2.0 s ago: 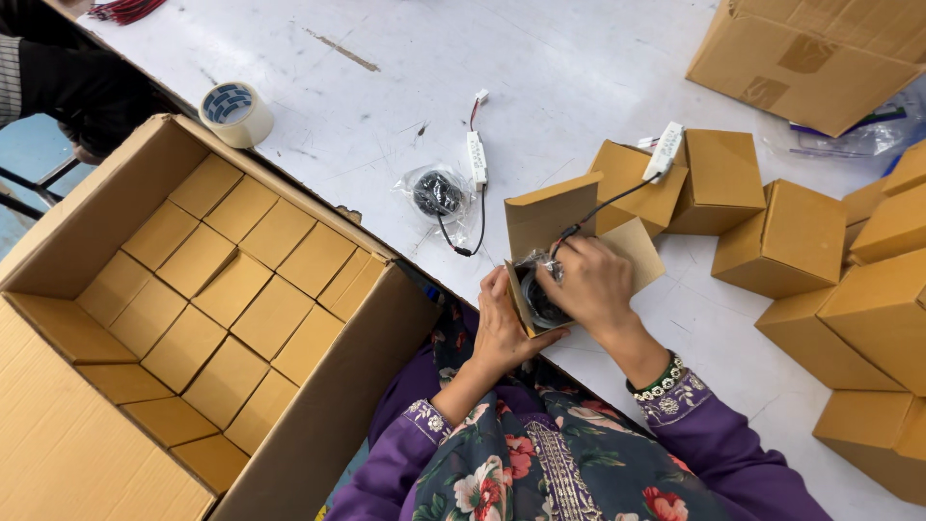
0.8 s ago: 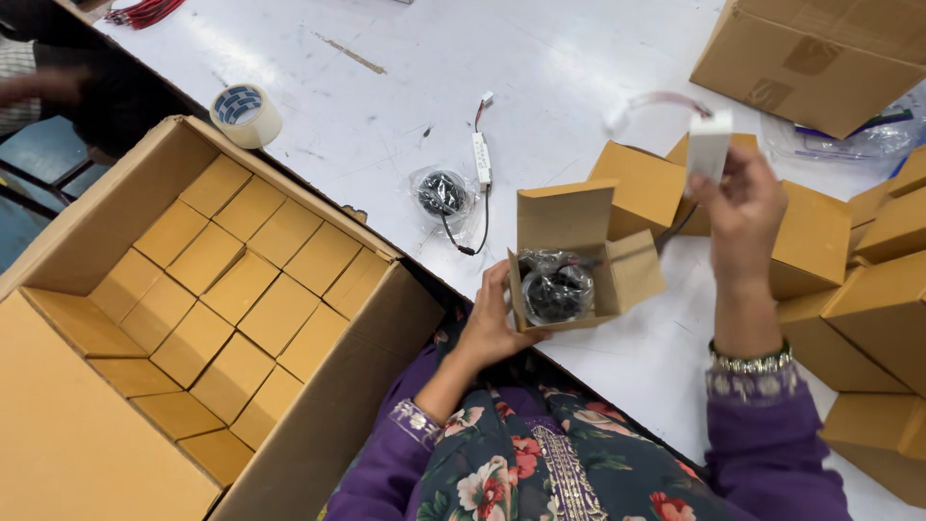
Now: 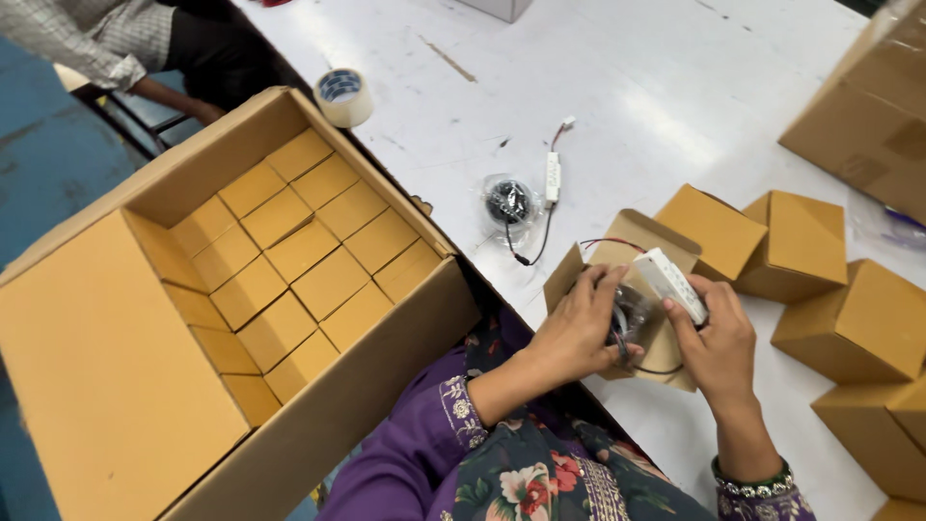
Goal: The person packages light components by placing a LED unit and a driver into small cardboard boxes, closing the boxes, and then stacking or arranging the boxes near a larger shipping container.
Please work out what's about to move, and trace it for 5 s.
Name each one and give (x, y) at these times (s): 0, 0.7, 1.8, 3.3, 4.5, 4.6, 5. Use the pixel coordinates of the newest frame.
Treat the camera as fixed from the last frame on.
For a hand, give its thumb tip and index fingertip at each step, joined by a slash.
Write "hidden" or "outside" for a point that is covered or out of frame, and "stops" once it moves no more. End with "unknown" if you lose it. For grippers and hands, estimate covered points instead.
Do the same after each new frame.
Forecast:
left hand: (639, 352)/(619, 264) (634, 381)/(651, 330) (578, 268)/(574, 248) (576, 342)/(559, 331) (589, 345)/(603, 305) (588, 342)/(604, 301) (571, 320)/(591, 287)
right hand: (668, 298)/(686, 279) (642, 322)/(649, 294) (642, 320)/(645, 303) (659, 360)/(660, 347) (719, 321)/(710, 316) (714, 327)/(707, 317) (639, 329)/(658, 290)

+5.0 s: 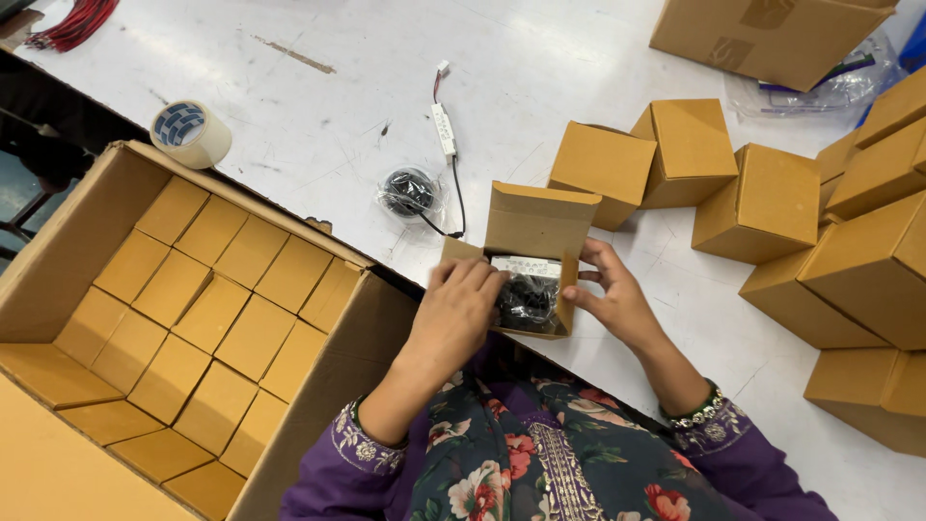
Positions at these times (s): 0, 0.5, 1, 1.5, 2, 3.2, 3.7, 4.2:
bagged black LED light with wired white driver: (525, 298) (515, 300) (515, 300) (515, 300) (502, 290) (500, 306) hidden hidden
left hand: (496, 309)/(505, 271) (485, 316)/(473, 250) (493, 292)/(485, 236) (515, 304)/(472, 234) (519, 359)/(510, 308) (446, 298)/(428, 273) (500, 272)/(497, 236) (521, 285)/(507, 249)
right hand: (566, 292)/(575, 243) (540, 294)/(550, 253) (541, 291)/(551, 247) (541, 291)/(549, 250) (540, 292)/(545, 257) (509, 350)/(503, 287) (520, 345)/(513, 298) (529, 340)/(585, 265)

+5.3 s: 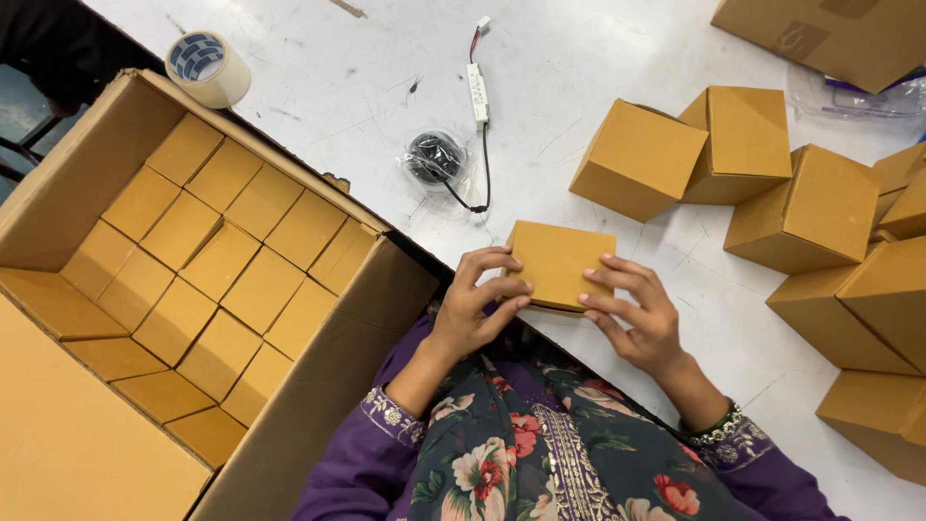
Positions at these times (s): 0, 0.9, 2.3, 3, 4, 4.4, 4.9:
small brown cardboard box: (560, 268) (594, 258) outside outside stops
small brown cardboard box: (807, 210) (807, 210) (807, 210) (809, 193) (753, 237) (791, 218) (791, 218)
small brown cardboard box: (738, 143) (738, 143) (738, 143) (738, 143) (738, 143) (696, 141) (701, 184)
left hand: (526, 302)/(527, 286) (553, 310)/(538, 282) (485, 302)/(486, 287) (520, 323)/(520, 303) (529, 314)/(531, 296) (528, 315)/(532, 298) (513, 300)/(508, 271)
right hand: (582, 312)/(582, 295) (574, 314)/(592, 266) outside (745, 204)/(800, 162) (716, 264)/(796, 219) (627, 209)/(665, 140) (625, 231)/(658, 188)

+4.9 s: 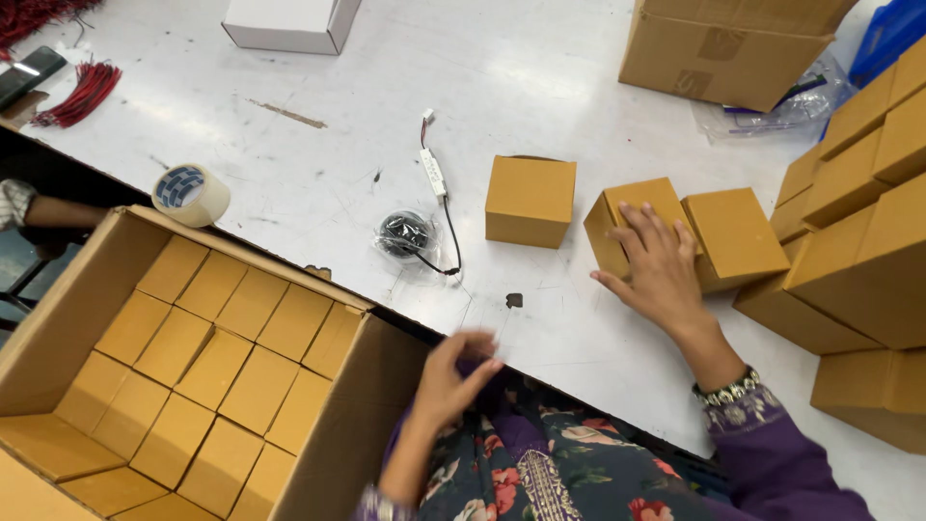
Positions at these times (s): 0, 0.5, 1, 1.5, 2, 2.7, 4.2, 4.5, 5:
small brown cardboard box: (732, 237) (732, 224) (749, 182) (750, 179) (760, 185) stops
small brown cardboard box: (638, 226) (641, 234) (665, 194) (671, 184) (682, 182) stops
small brown cardboard box: (530, 200) (536, 198) (530, 263) (602, 200) (609, 191) stops
small brown cardboard box: (299, 410) (299, 410) (299, 410) (299, 410) (299, 410) (299, 410) (309, 430) (299, 429) (302, 417)
left hand: (501, 361)/(491, 334) (531, 232)/(543, 145) (535, 304)/(518, 230) (609, 239)/(580, 187) (558, 235)/(566, 219) (427, 354)/(411, 328) (332, 414)/(324, 389) (329, 407)/(311, 399) (328, 417)/(302, 384)
right hand: (592, 275)/(611, 231) (624, 292)/(688, 231) (644, 236)/(711, 188) (643, 234)/(703, 185) (618, 309)/(619, 280) (531, 349)/(535, 298) (465, 452)/(449, 434) (466, 443)/(451, 428) (480, 437)/(465, 423)

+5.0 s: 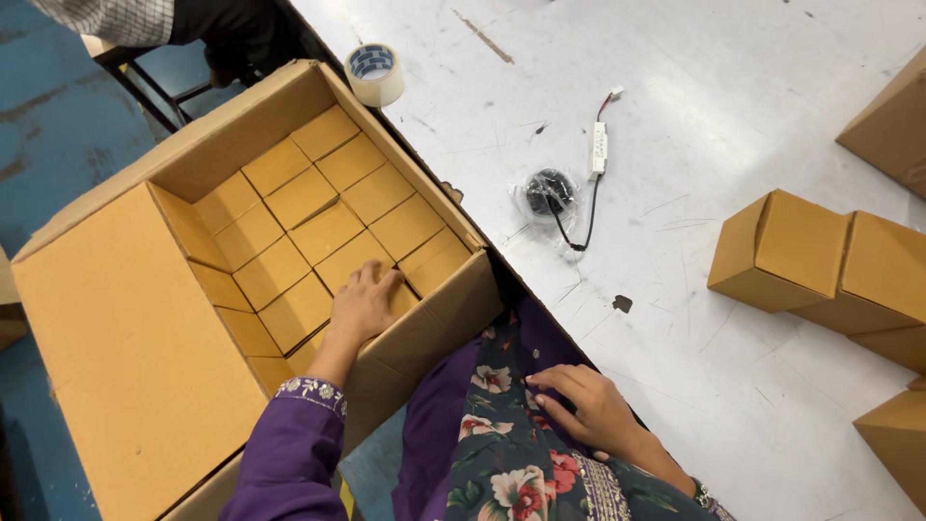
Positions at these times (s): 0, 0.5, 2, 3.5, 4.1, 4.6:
small brown cardboard box: (388, 301) (380, 301) (666, 339) (658, 331) (665, 327) (656, 325)
left hand: (406, 314)/(398, 275) (398, 315)/(388, 280) (607, 352)/(607, 302) (593, 346)/(618, 341) (607, 350)/(637, 341) (644, 395)/(641, 343)
right hand: (540, 400)/(533, 382) (538, 398)/(530, 382) (701, 343)/(719, 315) (635, 366)/(669, 307) (667, 358)/(683, 303) (641, 360)/(678, 300)

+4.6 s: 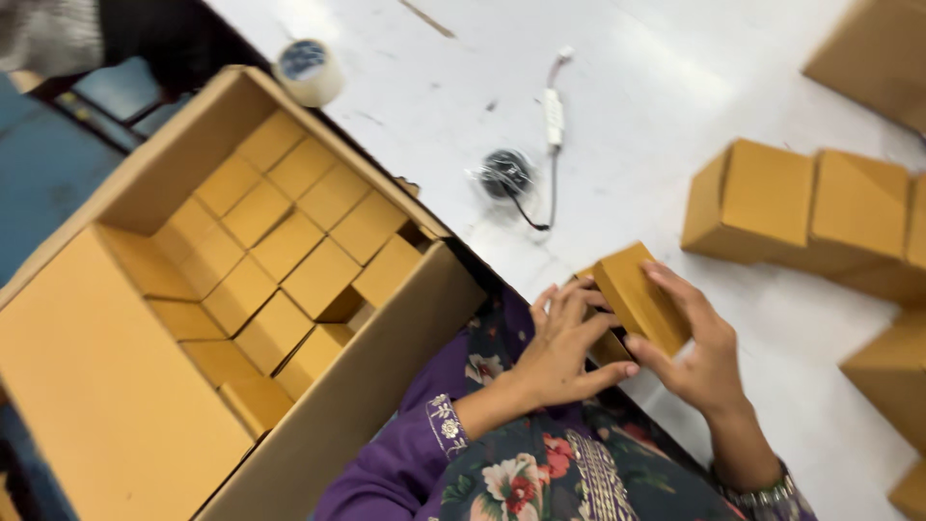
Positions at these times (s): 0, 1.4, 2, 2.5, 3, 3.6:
small brown cardboard box: (629, 304) (644, 290) (644, 290) (643, 300) (672, 286) (662, 298)
left hand: (633, 374)/(624, 320) (623, 369)/(640, 320) (613, 358)/(627, 309) (583, 321)/(577, 304) (604, 303)/(609, 242) (634, 264)/(624, 225)
right hand: (622, 340)/(650, 274) (652, 339)/(696, 292) (685, 299)/(679, 309) (721, 307)/(700, 301) (742, 311)/(782, 283) (757, 313)/(761, 287)

